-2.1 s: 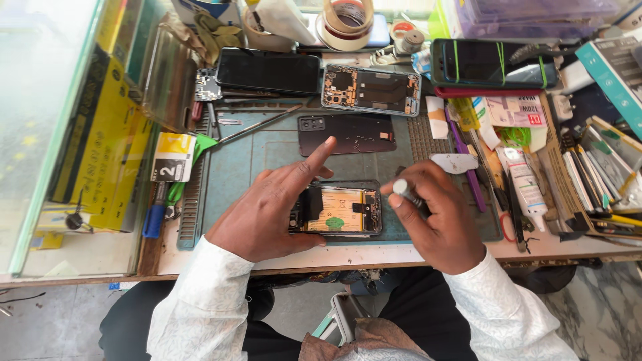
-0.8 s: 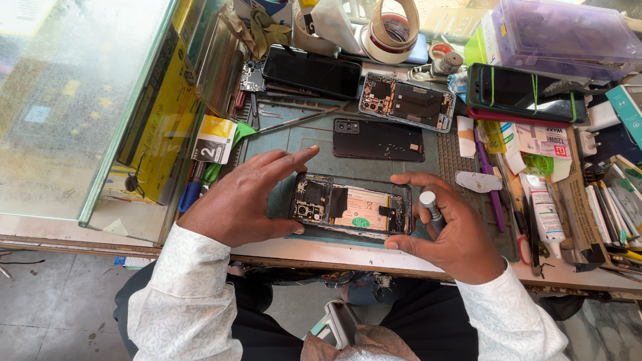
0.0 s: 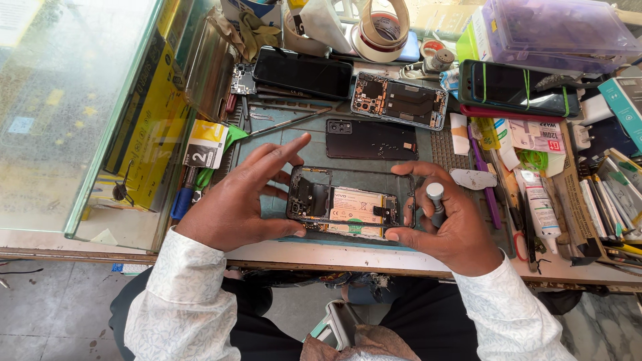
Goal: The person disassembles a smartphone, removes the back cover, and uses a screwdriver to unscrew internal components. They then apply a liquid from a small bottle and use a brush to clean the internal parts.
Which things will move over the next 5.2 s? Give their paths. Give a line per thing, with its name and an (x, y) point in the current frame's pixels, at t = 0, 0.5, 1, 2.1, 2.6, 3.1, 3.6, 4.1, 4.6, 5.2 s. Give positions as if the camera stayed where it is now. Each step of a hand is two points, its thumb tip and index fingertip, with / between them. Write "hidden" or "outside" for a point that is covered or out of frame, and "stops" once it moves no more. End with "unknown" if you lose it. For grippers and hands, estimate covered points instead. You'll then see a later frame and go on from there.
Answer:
silver and grey screwdriver: (437, 205) (442, 200) (443, 199) (436, 169) (438, 170) (433, 166) (438, 156) (441, 152) (436, 151) (433, 160)
black phone mid-frame: (349, 201) (350, 184) (350, 179) (348, 157) (348, 159) (352, 162) (355, 151) (358, 142) (355, 137) (364, 143)
left hand: (302, 237)/(311, 128) (306, 217)/(299, 116) (305, 213)/(303, 124) (298, 151)/(301, 148) (306, 154)/(301, 150) (313, 159)/(308, 152) (311, 156)/(308, 134) (318, 156)/(309, 118) (306, 162)/(302, 115) (314, 171)/(315, 123)
right hand: (392, 237)/(433, 216) (394, 231)/(438, 208) (391, 234)/(409, 182) (412, 177)/(422, 177) (410, 172)/(418, 169) (405, 165)/(409, 162) (410, 158)/(416, 155) (413, 154)/(415, 150) (412, 154)/(410, 142) (417, 160)/(416, 148)

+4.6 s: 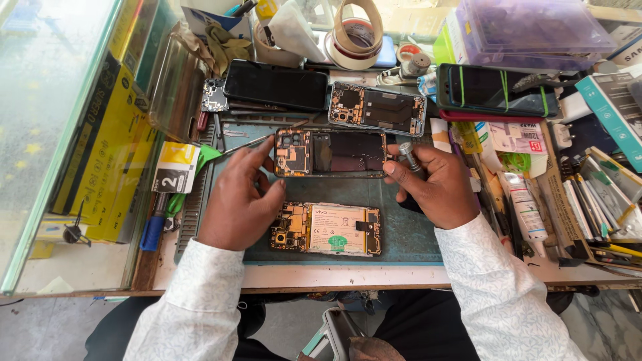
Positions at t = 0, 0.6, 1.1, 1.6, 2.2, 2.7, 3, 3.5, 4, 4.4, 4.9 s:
silver and grey screwdriver: (413, 163) (412, 171) (412, 170) (413, 169) (431, 205) (448, 218) stops
black phone mid-frame: (330, 152) (341, 158) stops
small black speaker module: (371, 231) (371, 231) (371, 231) (371, 231) (371, 231) (373, 231) (376, 233) (398, 219) (412, 225) stops
left hand: (279, 184)/(272, 134) (289, 192)/(286, 141) (292, 192)/(286, 138) (279, 196)/(278, 148) (293, 265)/(289, 179) (300, 267)/(295, 188) (298, 264)/(295, 192) (299, 263)/(294, 192) (298, 261)/(296, 189) stops
right hand: (389, 167)/(387, 154) (396, 172)/(394, 160) (399, 171)/(396, 156) (399, 170)/(399, 149) (420, 206)/(422, 191) (374, 235)/(360, 214) (375, 227)/(370, 222) (409, 215)/(404, 215) (424, 221)/(419, 217) stops

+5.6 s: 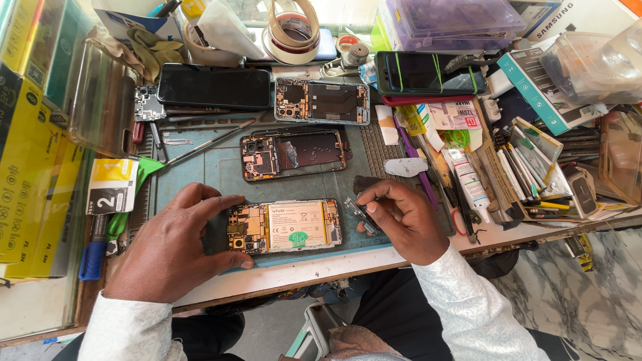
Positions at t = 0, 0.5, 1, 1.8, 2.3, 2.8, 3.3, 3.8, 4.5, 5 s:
small black speaker module: (361, 217) (361, 216) (352, 214) (334, 218) (331, 218) (329, 215) (330, 216) (330, 217) (324, 217) (320, 217)
left hand: (247, 263)/(241, 195) (254, 262)/(243, 197) (261, 261)/(243, 199) (257, 260)/(242, 197) (258, 259)/(241, 197) (257, 260)/(242, 198) (257, 260)/(241, 197) (256, 260)/(240, 197) (238, 260)/(225, 194) (233, 268)/(225, 197)
right hand: (368, 207)/(363, 205) (369, 207)/(362, 205) (360, 209)/(355, 204) (341, 232)/(330, 204) (336, 243)/(330, 214) (338, 230)/(331, 214) (339, 233)/(329, 196) (337, 232)/(329, 200) (292, 217)/(294, 205) (284, 186)/(280, 184)

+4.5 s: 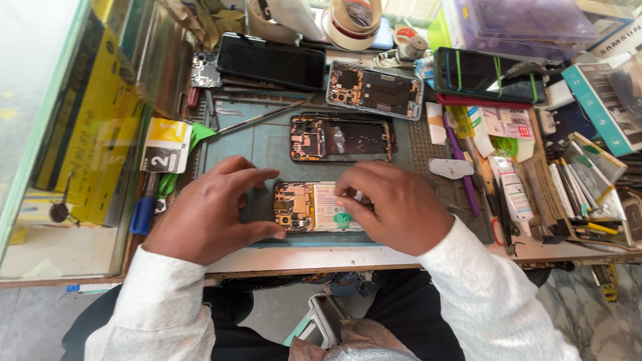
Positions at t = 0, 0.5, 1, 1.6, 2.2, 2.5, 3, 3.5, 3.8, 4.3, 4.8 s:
right hand: (342, 202)/(346, 190) (339, 170)/(334, 168) (382, 221)/(376, 191) (381, 225)/(380, 195) (369, 208)/(375, 197) (321, 196)/(324, 188) (307, 196)/(312, 183) (307, 194)/(312, 181) (307, 190)/(314, 180) (311, 199)/(313, 190) (307, 202)/(315, 195)

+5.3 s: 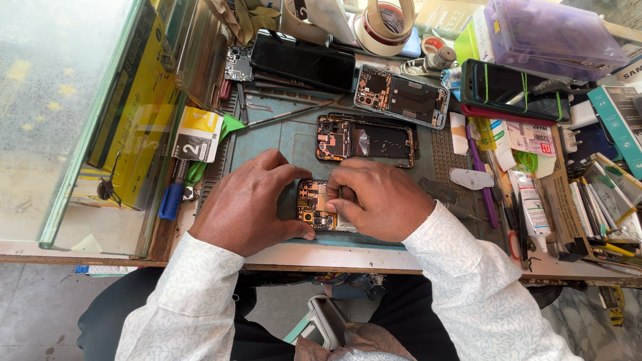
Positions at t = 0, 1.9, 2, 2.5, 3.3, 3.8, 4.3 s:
right hand: (330, 207)/(339, 197) (325, 216)/(337, 202) (325, 216)/(337, 203) (326, 215)/(335, 205) (332, 200)/(338, 194) (332, 199)/(335, 194) (337, 194)/(334, 192)

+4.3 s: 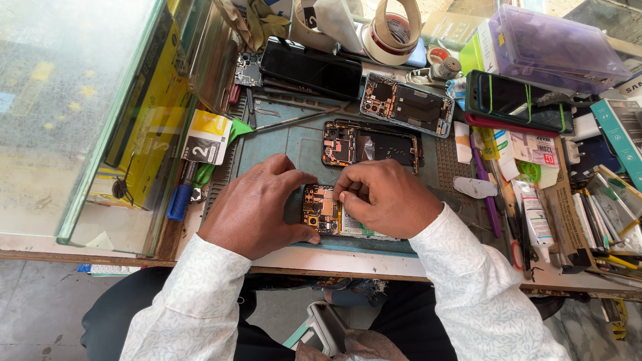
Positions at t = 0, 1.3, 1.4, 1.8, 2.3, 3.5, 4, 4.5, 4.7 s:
right hand: (344, 199)/(341, 197) (339, 207)/(345, 197) (337, 208)/(343, 196) (342, 207)/(340, 196) (345, 207)/(343, 196) (347, 205)/(338, 195) (347, 201)/(338, 194) (343, 216)/(334, 204) (351, 217)/(337, 211)

